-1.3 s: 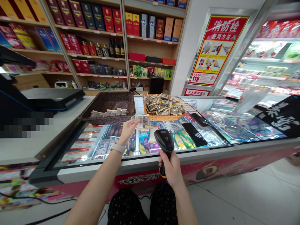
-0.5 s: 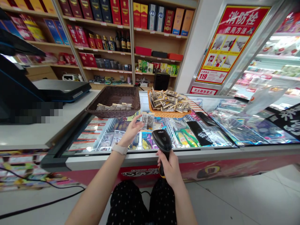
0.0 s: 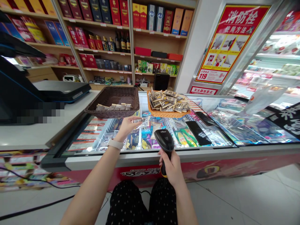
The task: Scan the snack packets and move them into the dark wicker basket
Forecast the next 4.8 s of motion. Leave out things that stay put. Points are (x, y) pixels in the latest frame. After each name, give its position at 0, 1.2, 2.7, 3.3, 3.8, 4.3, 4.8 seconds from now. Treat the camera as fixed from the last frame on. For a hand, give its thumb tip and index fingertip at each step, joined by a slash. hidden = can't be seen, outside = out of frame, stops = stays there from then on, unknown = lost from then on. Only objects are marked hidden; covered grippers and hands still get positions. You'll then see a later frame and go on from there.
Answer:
black handheld barcode scanner: (165, 144) (153, 148) (140, 132) (177, 140) (169, 137) (156, 144) (157, 144)
small clear snack packet: (143, 121) (142, 128) hidden hidden hidden hidden hidden
small clear snack packet: hidden hidden hidden hidden (158, 105) (140, 124) (136, 122)
left hand: (144, 122)/(141, 120) (147, 119)/(146, 120) (114, 94)/(111, 96) (168, 102)/(170, 99) (155, 110)/(152, 108) (139, 127)/(140, 119) (136, 122)/(134, 121)
right hand: (161, 149)/(159, 151) (150, 154)/(148, 154) (137, 141)/(136, 140) (175, 145)/(169, 145) (166, 144)/(162, 147) (152, 150)/(150, 150) (153, 150)/(151, 150)

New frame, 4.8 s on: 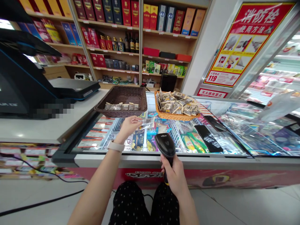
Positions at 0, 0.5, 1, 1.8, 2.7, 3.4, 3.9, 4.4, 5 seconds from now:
black handheld barcode scanner: (166, 148) (159, 149) (157, 153) (156, 153) (148, 138) (185, 143) (181, 143) (159, 146) (166, 146)
small clear snack packet: (146, 123) (147, 131) (146, 130) (146, 130) (135, 106) stops
small clear snack packet: hidden hidden hidden hidden hidden (168, 105) (164, 104) (149, 117) (149, 124)
left hand: (144, 123)/(141, 121) (150, 123)/(148, 121) (149, 122)/(148, 123) (149, 121)/(147, 123) (139, 103)/(134, 103) (173, 108)/(166, 103) (162, 101)/(165, 104) (145, 109)/(154, 114) (148, 126)/(146, 121)
right hand: (162, 154)/(159, 153) (156, 156)/(154, 157) (154, 160)/(152, 159) (153, 159)/(151, 157) (144, 147)/(142, 146) (182, 148)/(176, 149) (178, 149)/(172, 150) (156, 152)/(152, 150) (162, 152)/(159, 150)

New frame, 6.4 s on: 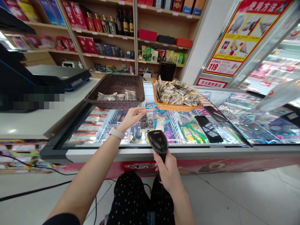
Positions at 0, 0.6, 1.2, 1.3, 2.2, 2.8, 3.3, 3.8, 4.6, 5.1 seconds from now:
black handheld barcode scanner: (158, 144) (155, 137) (146, 130) (151, 129) (179, 134) (190, 137) (188, 132) (180, 92) (189, 101) (190, 105)
small clear snack packet: (147, 120) (140, 104) (132, 94) stops
left hand: (150, 112)/(150, 113) (139, 94)/(137, 96) (133, 90)/(129, 90) (134, 88)/(130, 88) (170, 100)/(162, 98) (153, 115)/(150, 112) (150, 122)/(148, 119) (140, 122)/(139, 120) (169, 99)/(162, 95) (161, 91)/(162, 93)
right hand: (155, 151)/(152, 149) (151, 145)/(148, 144) (143, 138)/(140, 137) (146, 137)/(143, 137) (176, 140)/(170, 140) (186, 143)/(179, 140) (184, 140)/(180, 139) (179, 92)/(174, 98) (188, 100)/(183, 108) (188, 105)/(184, 111)

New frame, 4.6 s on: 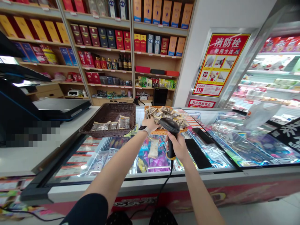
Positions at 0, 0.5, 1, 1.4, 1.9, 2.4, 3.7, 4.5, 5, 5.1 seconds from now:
black handheld barcode scanner: (170, 131) (171, 134) (158, 149) (151, 151) (154, 151) (149, 156) (135, 139) (156, 146) (168, 149) (168, 149)
small clear snack packet: (153, 117) (153, 118) (138, 140) (137, 140) (131, 138) (133, 139) (112, 117) (112, 125) stops
left hand: (159, 125)/(153, 121) (150, 119)/(152, 120) (136, 142)/(137, 138) (138, 146)/(137, 139) (131, 131)/(129, 133) (133, 130)/(134, 132) (113, 110)/(113, 114) (148, 116)/(146, 114) (150, 113)/(148, 115) (148, 113)/(147, 115)
right hand: (168, 131)/(167, 136) (168, 136)/(168, 140) (155, 154)/(155, 159) (148, 157)/(149, 161) (151, 156)/(152, 161) (146, 161)/(147, 163) (130, 147)/(130, 148) (152, 152)/(150, 152) (166, 154)/(163, 155) (165, 154)/(162, 155)

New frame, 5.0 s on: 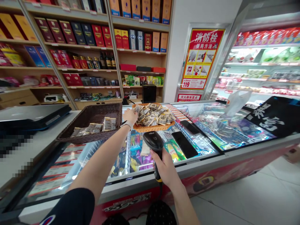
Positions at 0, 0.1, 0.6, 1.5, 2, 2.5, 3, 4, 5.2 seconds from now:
black handheld barcode scanner: (154, 146) (154, 145) (141, 151) (141, 155) (133, 158) (132, 157) (134, 158) (133, 158) (142, 145)
small clear snack packet: (137, 111) (135, 113) (118, 142) (126, 140) (124, 135) (121, 137) (122, 137) (122, 137) hidden
left hand: (136, 112)/(135, 114) (134, 112)/(133, 114) (115, 132)/(116, 137) (118, 143)/(115, 140) (120, 143)/(116, 141) (122, 141)/(123, 137) (123, 141)/(123, 138) (123, 142)/(122, 138) (123, 119)/(122, 116)
right hand: (151, 150)/(149, 152) (151, 150)/(149, 152) (138, 158)/(140, 162) (137, 161)/(140, 165) (128, 164)/(130, 168) (128, 163)/(130, 165) (129, 163)/(131, 165) (129, 166)/(130, 167) (138, 152)/(138, 151)

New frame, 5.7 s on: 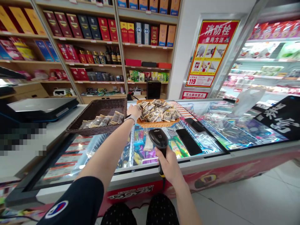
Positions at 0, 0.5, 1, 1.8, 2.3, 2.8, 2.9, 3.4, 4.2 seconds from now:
black handheld barcode scanner: (159, 142) (155, 144) (144, 148) (136, 151) (136, 151) (138, 150) (139, 148) (137, 146) (157, 143)
small clear snack packet: (140, 109) (133, 115) (125, 128) (125, 129) (125, 129) (111, 122) (102, 115) (106, 118) (107, 118)
left hand: (141, 110)/(138, 110) (128, 117)/(125, 118) (126, 135)/(123, 131) (124, 135)/(122, 132) (124, 136)/(122, 132) (109, 129)/(107, 125) (101, 122)/(100, 119) (105, 120)/(100, 118) (137, 111)/(137, 114)
right hand: (156, 147)/(154, 147) (152, 149)/(150, 149) (140, 154)/(140, 154) (132, 157)/(134, 159) (132, 157)/(134, 159) (134, 156)/(135, 157) (134, 155)/(134, 156) (132, 154)/(131, 154) (154, 150)/(152, 149)

